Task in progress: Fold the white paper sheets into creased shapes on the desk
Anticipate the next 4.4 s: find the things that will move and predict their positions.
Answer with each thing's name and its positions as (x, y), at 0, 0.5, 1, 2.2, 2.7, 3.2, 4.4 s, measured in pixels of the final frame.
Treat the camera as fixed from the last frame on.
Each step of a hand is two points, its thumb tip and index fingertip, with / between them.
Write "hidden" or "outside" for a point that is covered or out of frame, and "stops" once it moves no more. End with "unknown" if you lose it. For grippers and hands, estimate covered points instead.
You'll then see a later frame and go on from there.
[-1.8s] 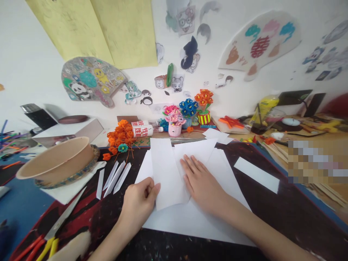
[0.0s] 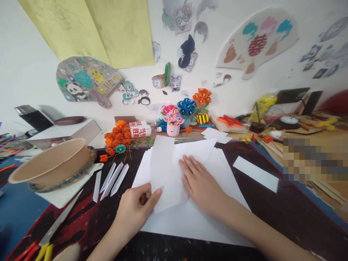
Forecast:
left hand: (161, 190)/(145, 207) (155, 190)/(142, 207) (155, 192)/(143, 209) (155, 194)/(140, 211) (155, 196)/(141, 213) (153, 198)/(138, 214) (155, 182)/(158, 180)
right hand: (183, 177)/(180, 162) (178, 186)/(178, 164) (179, 188)/(179, 166) (181, 199)/(179, 164) (183, 200)/(180, 163) (184, 200)/(180, 163) (194, 170)/(190, 179)

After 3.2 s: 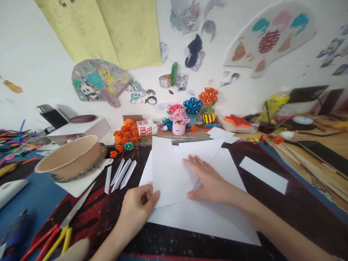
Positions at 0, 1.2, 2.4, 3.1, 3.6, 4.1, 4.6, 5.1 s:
creased white paper sheet: (181, 170) (184, 172) (192, 167) (197, 158) (209, 153) (200, 162) (192, 174) (184, 173)
left hand: (159, 192)/(145, 206) (161, 178)/(164, 175) (188, 162)/(181, 167) (201, 178)/(215, 168) (199, 177)/(214, 172) (174, 195)/(186, 190) (169, 194)/(178, 195) (169, 195)/(175, 199)
right hand: (189, 195)/(185, 160) (199, 168)/(195, 176) (210, 163)/(207, 156) (201, 160)/(196, 152) (226, 142)/(219, 148) (221, 149)/(211, 148) (221, 157)/(207, 139) (209, 171)/(185, 184)

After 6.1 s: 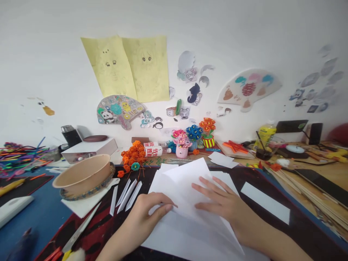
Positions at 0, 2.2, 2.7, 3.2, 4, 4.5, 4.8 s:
creased white paper sheet: (190, 196) (179, 235) (195, 243) (199, 238) (195, 247) (195, 245) (196, 244)
right hand: (220, 215)/(197, 209) (225, 258)/(212, 249) outside (227, 234)/(238, 250) outside outside (233, 253)/(214, 232)

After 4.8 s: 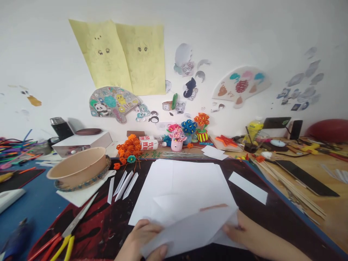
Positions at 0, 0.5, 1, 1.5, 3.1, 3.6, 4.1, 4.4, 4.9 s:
creased white paper sheet: (188, 223) (186, 217) (190, 214) (190, 211) (187, 208) (188, 208) (189, 211) stops
left hand: (168, 254)/(171, 253) (162, 224)/(159, 210) (186, 237)/(195, 221) (178, 230)/(194, 217) unknown
right hand: (219, 228)/(203, 213) (211, 211)/(211, 219) (213, 206)/(228, 217) (211, 202)/(223, 209) (208, 213)/(195, 202) (209, 213)/(195, 201) (209, 217)/(194, 201) stops

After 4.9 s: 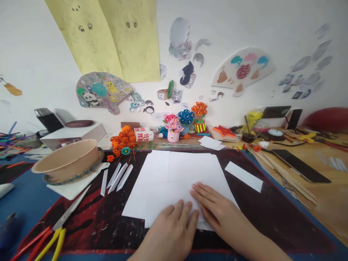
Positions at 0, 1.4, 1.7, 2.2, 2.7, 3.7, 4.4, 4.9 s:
creased white paper sheet: (183, 203) (185, 203) (186, 201) (184, 196) (182, 194) (175, 180) (173, 179) (169, 160)
left hand: (194, 228)/(198, 212) (194, 229)/(194, 218) (189, 223)/(193, 214) (184, 216)/(182, 221) (184, 216)/(187, 208) (166, 170)/(162, 181) (157, 164)/(154, 166) (151, 163)/(142, 164)
right hand: (203, 207)/(189, 193) (204, 207)/(188, 193) (201, 208)/(190, 194) (212, 186)/(201, 180) (220, 160)/(212, 159) (187, 173)/(194, 181) (188, 178)/(195, 184) (199, 165)/(199, 162)

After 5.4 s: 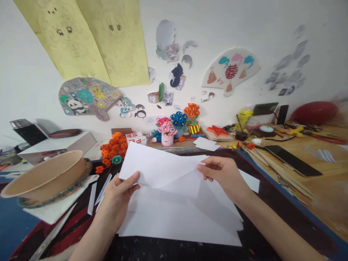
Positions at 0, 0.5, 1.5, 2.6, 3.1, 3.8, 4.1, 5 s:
creased white paper sheet: (162, 168) (163, 169) (169, 187) (168, 189) (167, 190) (171, 189) (172, 189) (176, 198)
left hand: (141, 173)/(138, 170) (139, 173)/(136, 165) (137, 176)/(134, 182) (134, 176)/(136, 182) (135, 175)/(132, 186) (129, 171)/(125, 193) (129, 171)/(126, 191) (135, 180)/(125, 204)
right hand: (195, 166)/(198, 169) (198, 166)/(201, 168) (199, 171)/(204, 175) (198, 176)/(205, 175) (198, 173)/(204, 174) (201, 173)/(207, 173) (201, 170)/(206, 173) (202, 176)/(206, 175)

